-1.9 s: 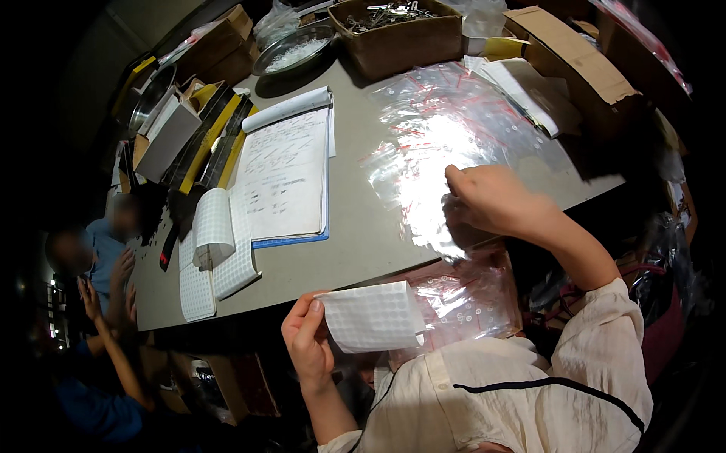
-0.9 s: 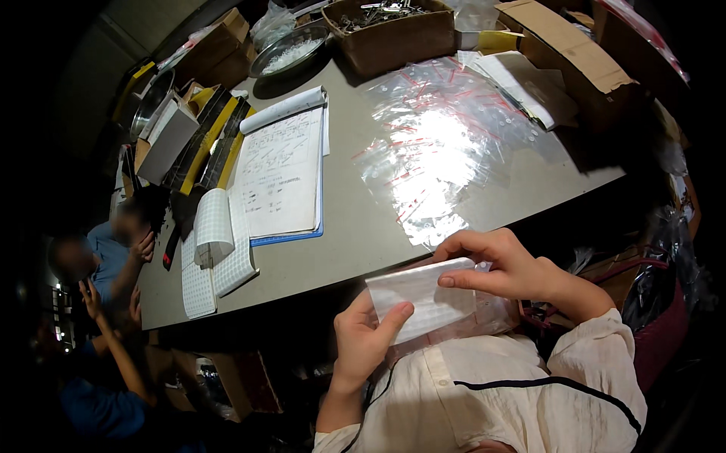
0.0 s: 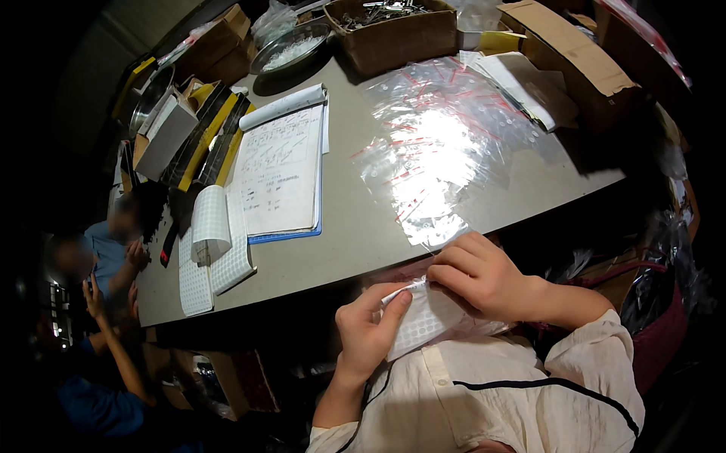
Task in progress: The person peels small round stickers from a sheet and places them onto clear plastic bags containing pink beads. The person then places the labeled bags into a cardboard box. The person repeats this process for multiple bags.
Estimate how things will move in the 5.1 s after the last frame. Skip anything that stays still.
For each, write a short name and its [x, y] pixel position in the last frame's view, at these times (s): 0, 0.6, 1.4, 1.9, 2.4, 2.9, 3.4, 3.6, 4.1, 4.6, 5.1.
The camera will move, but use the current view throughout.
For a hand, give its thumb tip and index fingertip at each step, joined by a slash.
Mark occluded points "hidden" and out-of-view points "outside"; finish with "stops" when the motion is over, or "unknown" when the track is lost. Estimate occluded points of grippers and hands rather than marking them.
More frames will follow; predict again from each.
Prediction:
white sticker sheet: [422, 317] [419, 314] [404, 307] [383, 305] [381, 304] [404, 307] [400, 300] [375, 305] [373, 304] [372, 306] [387, 302]
clear zip bag: [433, 224] [433, 224] [431, 221] [428, 226] [433, 277] hidden hidden hidden hidden hidden hidden
clear zip bag: hidden hidden hidden hidden [425, 222] [421, 239] [421, 239] [427, 251] hidden hidden hidden
clear zip bag: hidden hidden hidden hidden hidden hidden hidden [432, 210] [440, 216] [444, 231] [452, 269]
left hand: [403, 298]/[402, 287] [400, 298]/[400, 287] [378, 290]/[381, 283] [346, 290]/[350, 282] [348, 293]/[349, 284] [386, 288]/[386, 279] [367, 285]/[369, 277] [339, 293]/[341, 287] [330, 295]/[335, 288] [333, 294]/[337, 288] [350, 290]/[354, 285]
right hand: [445, 284]/[439, 276] [446, 290]/[433, 276] [452, 222]/[457, 206] [435, 211]/[431, 197] [452, 249]/[461, 215] [446, 279]/[432, 265] [438, 210]/[433, 202] [456, 247]/[449, 241] [454, 213]/[457, 200] [449, 216]/[449, 203] [460, 223]/[462, 184]

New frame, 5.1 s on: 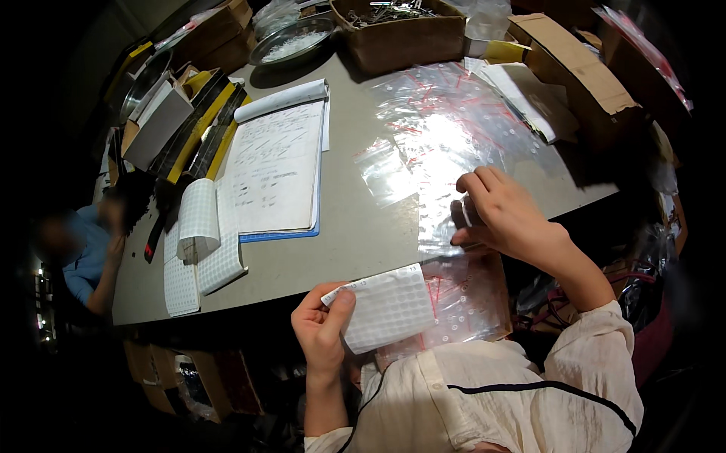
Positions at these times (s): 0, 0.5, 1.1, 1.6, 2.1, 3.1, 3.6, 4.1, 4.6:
white sticker sheet: [386, 307] [415, 305] [420, 297] [414, 298] [406, 313] [364, 306] [374, 307] [372, 302] [417, 311]
clear zip bag: [445, 230] [443, 231] [443, 231] [440, 234] [422, 229] [405, 240] hidden hidden hidden
clear zip bag: [387, 173] [387, 173] [387, 173] [387, 173] [387, 173] [387, 173] [394, 163] [420, 233] [425, 226]
left hand: [348, 294]/[352, 289] [387, 295]/[387, 283] [383, 287]/[392, 275] [371, 300]/[377, 286] [386, 292]/[386, 279] [314, 287]/[320, 275] [327, 290]/[332, 279] [318, 292]/[328, 278] [391, 279]/[388, 289]
right hand: [460, 229]/[465, 190] [466, 284]/[448, 260] [460, 222]/[457, 209] [463, 253]/[436, 226] [437, 284]/[412, 269] [424, 235]/[427, 199] [395, 150]/[390, 136] [431, 255]/[403, 208] [414, 278]/[409, 267]

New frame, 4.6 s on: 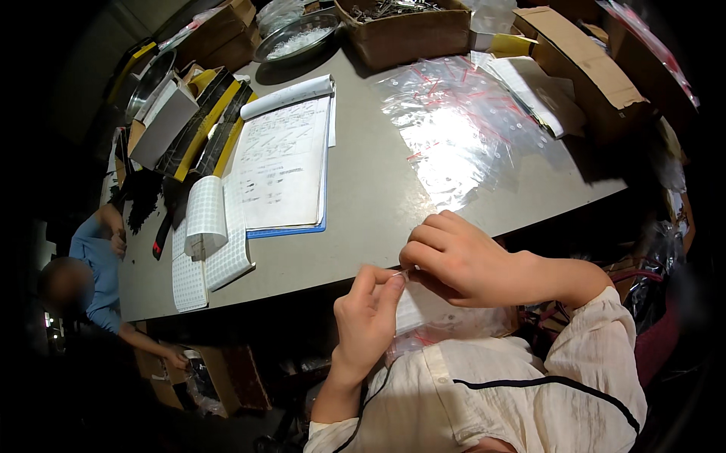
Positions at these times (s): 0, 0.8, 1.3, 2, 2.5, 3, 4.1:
white sticker sheet: [422, 308] [421, 300] [393, 303] [413, 307] [418, 309] [445, 312] [425, 303]
left hand: [396, 276]/[393, 286] [376, 272]/[379, 276] [337, 277]/[340, 282] [361, 282]/[366, 283] [370, 284]/[376, 284] [419, 281]/[418, 281] [375, 280]/[382, 275]
right hand: [419, 275]/[415, 264] [455, 180]/[464, 169] [452, 236]/[461, 194] [475, 227]/[467, 205] [477, 227]/[474, 170] [459, 284]/[437, 264] [504, 176]/[513, 166]

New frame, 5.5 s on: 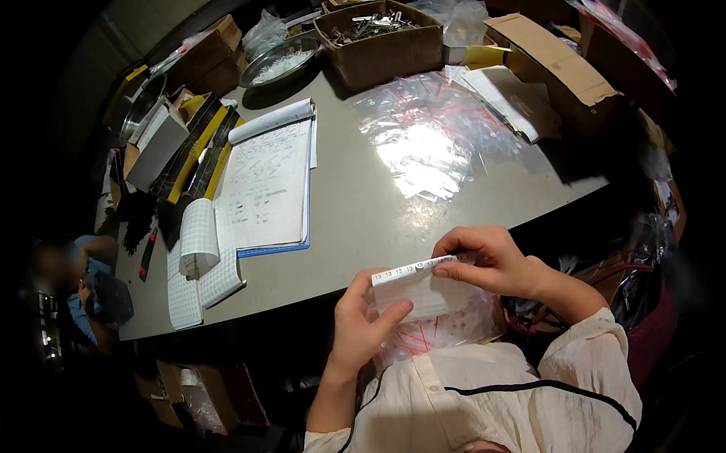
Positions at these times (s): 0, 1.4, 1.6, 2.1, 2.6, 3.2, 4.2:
white sticker sheet: [417, 291] [388, 291] [375, 294] [370, 298] [366, 301] [371, 300] [412, 303]
left hand: [405, 300]/[398, 277] [347, 281]/[348, 273] [330, 288]/[332, 282] [320, 294]/[322, 287] [316, 296]/[319, 289] [323, 296]/[328, 289] [380, 296]/[380, 286]
right hand: [444, 272]/[439, 259] [459, 222]/[458, 214] [462, 254]/[460, 244] [473, 218]/[485, 198] [446, 249]/[443, 212] [438, 207]/[437, 194] [452, 279]/[433, 260]

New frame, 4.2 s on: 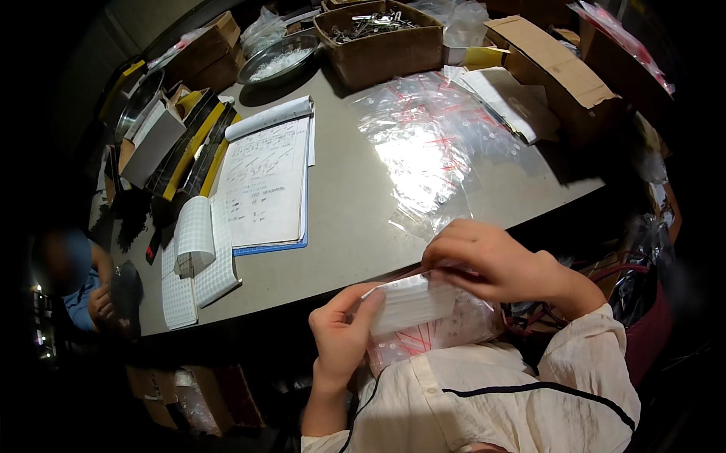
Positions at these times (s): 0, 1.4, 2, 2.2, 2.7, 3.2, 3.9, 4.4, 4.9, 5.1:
white sticker sheet: [411, 302] [375, 296] [426, 323] [424, 322] [422, 324] [422, 323] [421, 310] [406, 299] [390, 304] [382, 304]
clear zip bag: hidden [415, 231] [404, 245] [403, 248] [397, 244] [404, 254] stops
clear zip bag: hidden hidden hidden hidden hidden hidden hidden [422, 212] [434, 223] [436, 221]
left hand: [378, 295]/[378, 286] [327, 288]/[328, 280] [409, 299]/[405, 292] [408, 296]/[405, 289] [405, 298]/[402, 298] [400, 303]/[398, 295] [392, 294]/[384, 287] [370, 285]/[366, 283] [343, 291]/[341, 286] [335, 294]/[332, 289]
right hand: [451, 279]/[432, 260] [443, 244]/[444, 225] [424, 240]/[416, 227] [431, 248]/[419, 232] [433, 253]/[429, 235] [448, 292]/[443, 276] [432, 287]/[421, 275] [446, 213]/[443, 203] [464, 218]/[466, 211] [464, 210]/[471, 197]

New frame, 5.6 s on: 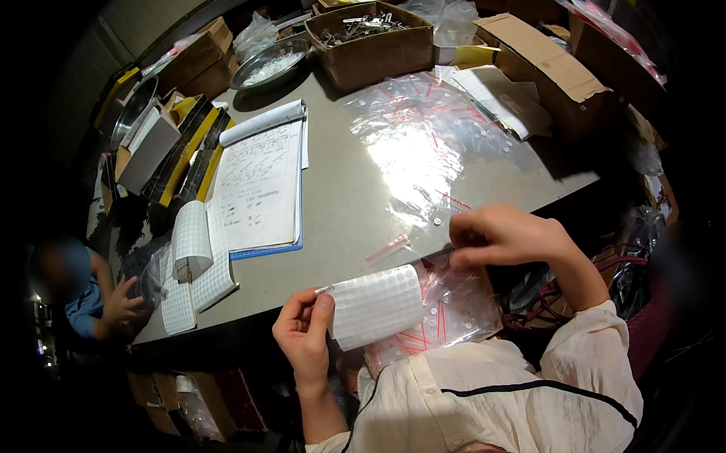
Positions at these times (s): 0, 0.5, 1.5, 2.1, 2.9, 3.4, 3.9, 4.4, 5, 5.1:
white sticker sheet: [373, 306] [379, 310] [425, 328] [378, 315] [429, 333] [432, 336] [427, 331] [380, 305] [390, 301] [391, 300]
clear zip bag: hidden hidden hidden [435, 215] [432, 221] [436, 225] [448, 281] hidden hidden hidden
left hand: [325, 297]/[324, 294] [332, 300]/[330, 294] [393, 290]/[399, 283] [323, 300]/[329, 293] [421, 292]/[423, 287] [428, 291]/[430, 285] [410, 294]/[411, 293] [321, 291]/[330, 283] [362, 298]/[361, 285] [363, 296]/[362, 285]
right hand: [458, 261]/[464, 236] [454, 228]/[466, 203] [424, 296]/[420, 288] [457, 242]/[455, 230] [452, 232]/[451, 222] [454, 234]/[463, 211] [437, 222]/[440, 207] [436, 266]/[435, 241] [433, 269]/[419, 256] [430, 267]/[418, 255]

